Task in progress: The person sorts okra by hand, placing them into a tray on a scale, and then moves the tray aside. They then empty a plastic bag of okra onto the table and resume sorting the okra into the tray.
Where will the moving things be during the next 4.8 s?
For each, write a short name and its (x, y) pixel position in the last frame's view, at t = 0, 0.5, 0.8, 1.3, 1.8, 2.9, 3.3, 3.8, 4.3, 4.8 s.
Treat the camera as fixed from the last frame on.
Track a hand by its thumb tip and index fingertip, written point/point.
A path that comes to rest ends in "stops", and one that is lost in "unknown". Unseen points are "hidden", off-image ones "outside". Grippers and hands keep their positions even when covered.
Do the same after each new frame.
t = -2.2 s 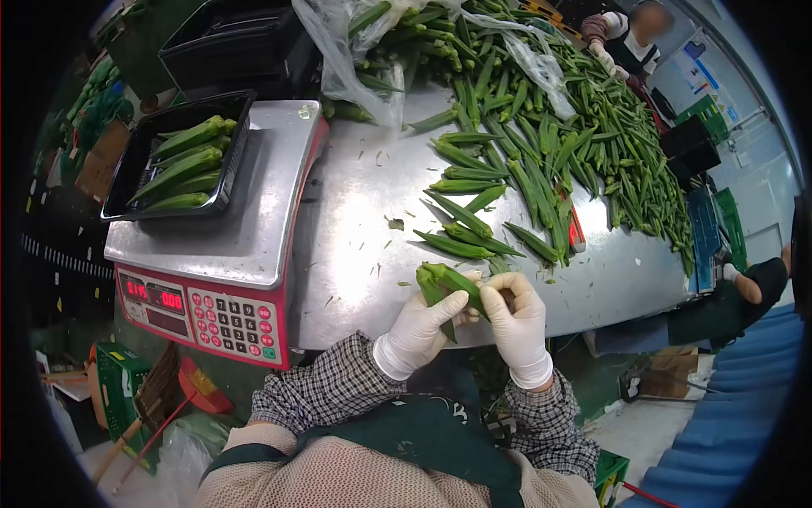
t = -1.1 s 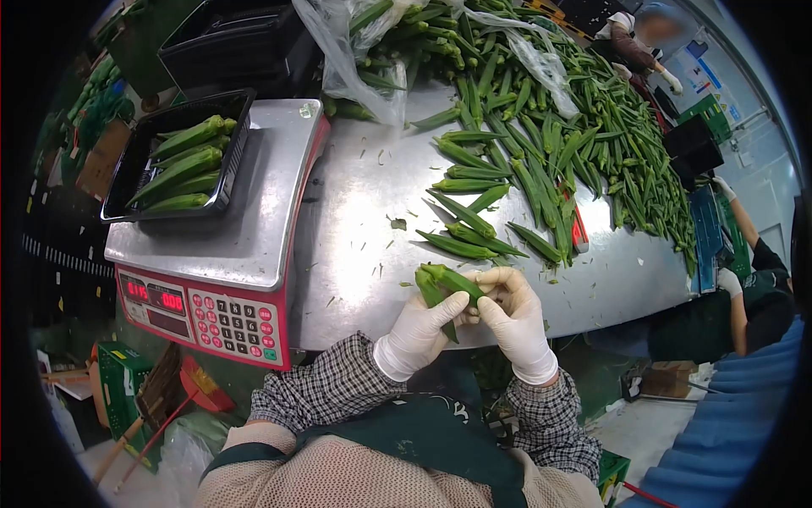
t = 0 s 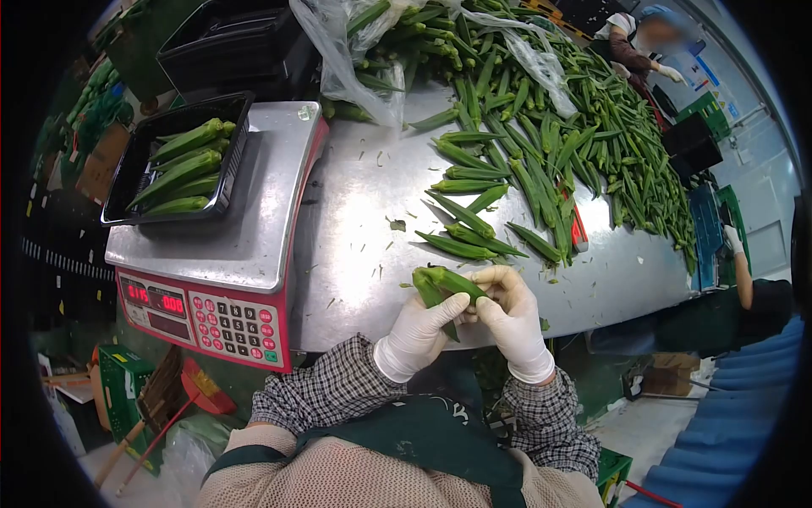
bunch of okra pods: (443, 292) (443, 292) (444, 297) (445, 293) (439, 297) (457, 304) stops
okra pod: hidden hidden hidden hidden hidden (517, 315) (527, 187) hidden hidden hidden
okra pod: hidden hidden hidden hidden hidden hidden hidden (538, 160) (558, 273) (479, 311)
left hand: (464, 295)/(475, 277) (465, 296)/(474, 278) (453, 291)/(466, 279) (455, 290)/(466, 274) (449, 301)/(462, 273) (458, 301)/(478, 282) (463, 311)/(471, 283) (464, 310)/(471, 281) (461, 303)/(473, 290) (469, 316)/(483, 295)
right hand: (478, 302)/(476, 279) (475, 298)/(475, 277) (517, 283)/(516, 279) (554, 277)/(549, 272) (483, 230)/(470, 218) (560, 286)/(542, 271) (522, 160)/(524, 155) (563, 180)/(569, 166) (599, 241)/(586, 221) (503, 256)/(485, 251)

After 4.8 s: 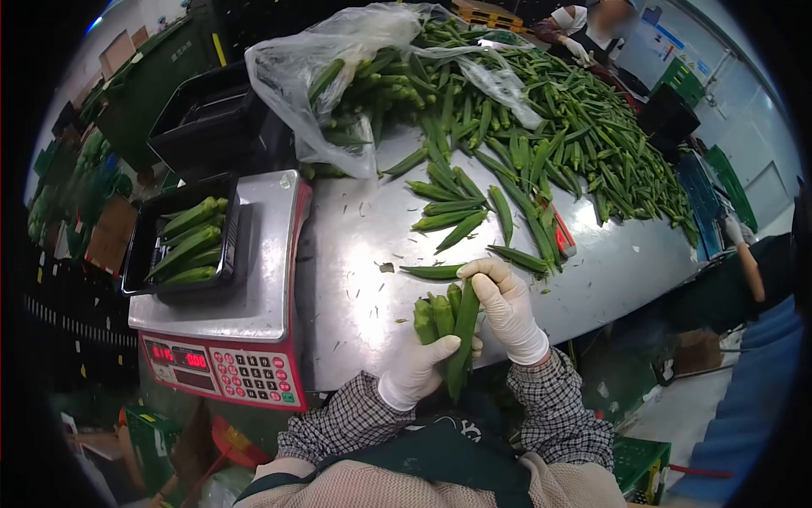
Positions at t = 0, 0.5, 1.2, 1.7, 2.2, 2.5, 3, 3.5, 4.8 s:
left hand: (455, 339)/(468, 317) (458, 336)/(465, 319) (460, 336)/(465, 317) (458, 333)/(464, 318) (455, 334)/(458, 311) (456, 333)/(459, 309) (454, 337)/(463, 306) (441, 339)/(454, 303) (412, 328)/(454, 306)
right hand: (475, 279)/(460, 277) (472, 294)/(455, 273) (483, 266)/(455, 271) (585, 320)/(582, 314) (546, 188)/(552, 187) (615, 176)/(609, 179) (474, 316)/(466, 307) (467, 211)/(470, 200) (503, 285)/(493, 258)

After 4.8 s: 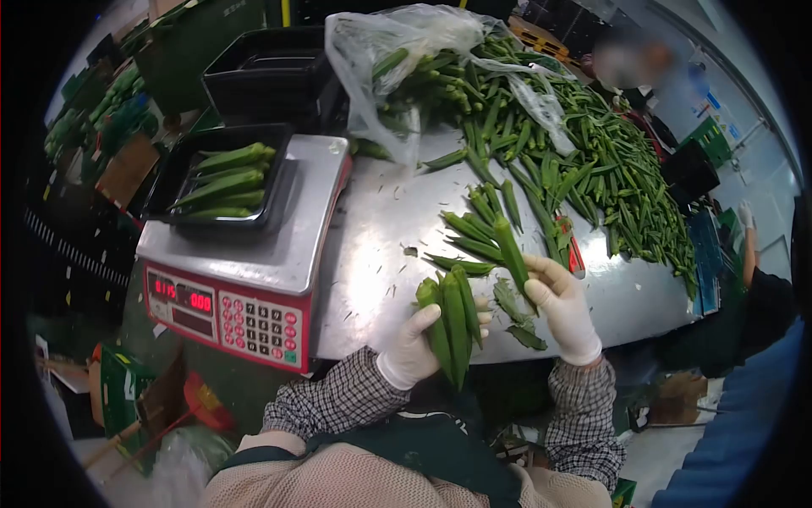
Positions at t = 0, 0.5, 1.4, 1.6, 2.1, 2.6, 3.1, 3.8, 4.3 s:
bunch of okra pods: (449, 321) (367, 337) (133, 109) (138, 115) (181, 132) (187, 118) (112, 148) (162, 155) (138, 114)
left hand: (434, 307)/(474, 296) (390, 373)/(395, 313) (144, 136)/(142, 86) (144, 141)/(142, 96) (180, 161)/(185, 120) (189, 145)/(189, 112) (121, 167)/(118, 148) (164, 179)/(167, 145) (154, 134)/(155, 118)
right hand: (525, 283)/(517, 259) (441, 373)/(436, 343) (487, 327)/(486, 313) (481, 326)/(479, 313) (473, 331)/(472, 318) (468, 326)/(465, 312) (365, 237)/(356, 217) (288, 147)/(285, 130) (603, 415)/(602, 406)

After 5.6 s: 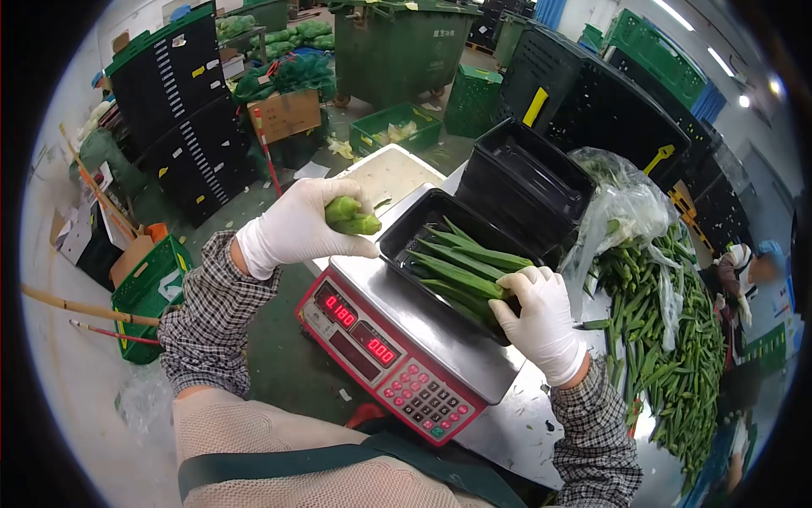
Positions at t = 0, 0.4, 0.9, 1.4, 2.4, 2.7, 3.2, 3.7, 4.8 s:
black plastic tray: (459, 264) (459, 264) (459, 264) (459, 264) (461, 269) (536, 321) (660, 492) (669, 489) (666, 488)
black plastic tray: (533, 171) (533, 171) (533, 171) (533, 171) (533, 171) (533, 171) (549, 191) (498, 261) (521, 289)
bunch of okra pods: (351, 216) (498, 258) hidden hidden hidden hidden hidden hidden hidden
okra pod: hidden hidden (450, 152) (353, 156) (390, 163) (490, 181) (530, 175) (439, 262) (499, 295)
okra pod: (467, 281) (613, 382) hidden hidden hidden hidden hidden hidden hidden
left hand: (371, 254)/(362, 222) (498, 284)/(494, 245) (472, 178)/(464, 168) (375, 184)/(363, 178) (415, 185)/(405, 178) (518, 204)/(521, 191) (538, 199)/(548, 181) (472, 289)/(489, 273) (598, 430)/(598, 403)
right hand: (499, 301)/(505, 290) (629, 406)/(636, 396) outside (561, 300)/(561, 279) (522, 311)/(514, 325) (598, 366)/(584, 369) outside (660, 498)/(663, 499) (611, 449)/(621, 444)

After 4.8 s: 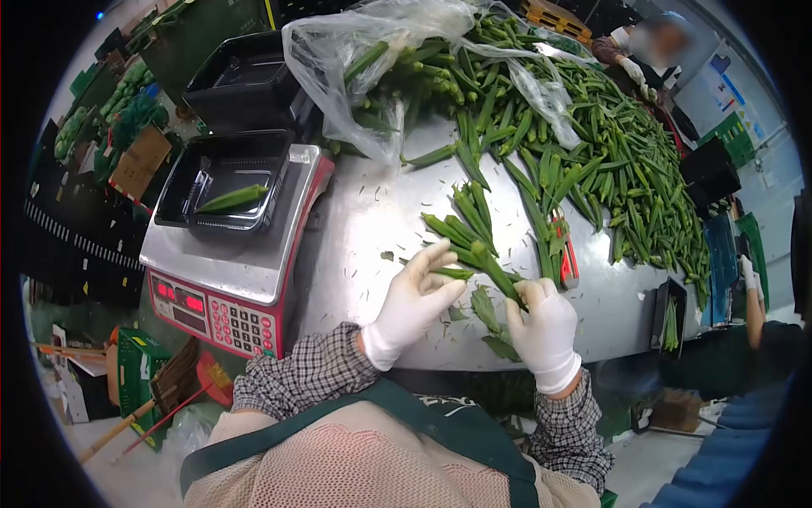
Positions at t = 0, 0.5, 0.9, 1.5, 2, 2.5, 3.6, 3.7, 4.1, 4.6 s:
okra pod: (499, 274) (481, 304) (481, 305) (561, 370) hidden hidden hidden hidden hidden hidden
left hand: (459, 284)/(449, 247) (459, 265)/(469, 273) (463, 281)/(468, 270) (455, 289)/(466, 284) (424, 265)/(440, 279) (430, 268)/(444, 280) (416, 262)/(439, 260) (416, 262)/(439, 260) (415, 254)/(434, 247) (416, 257)/(433, 253)
right hand: (513, 301)/(521, 291) (498, 328)/(504, 316) (496, 326)/(502, 316) (588, 363)/(594, 349) (497, 249)/(499, 245) (567, 236)/(563, 233) (518, 234)/(503, 247) (517, 233)/(502, 248) (479, 282)/(477, 283) (478, 217)/(474, 229)

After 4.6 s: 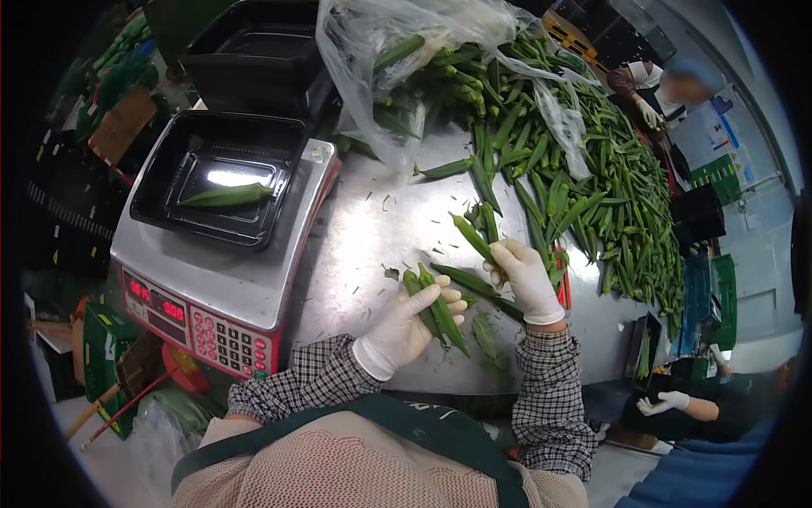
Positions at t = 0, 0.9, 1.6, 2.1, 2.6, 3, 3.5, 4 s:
left hand: (432, 286)/(447, 280) (418, 274)/(440, 265) (429, 288)/(446, 279) (432, 293)/(443, 280) (432, 293)/(443, 279) (434, 292)/(445, 286) (420, 285)/(448, 274) (428, 288)/(450, 274)
right hand: (495, 247)/(488, 258) (458, 314)/(466, 298) (522, 263)/(523, 254) (486, 198)/(497, 191) (511, 261)/(507, 254) (436, 181)/(435, 166) (484, 314)/(461, 295) (545, 276)/(532, 272)

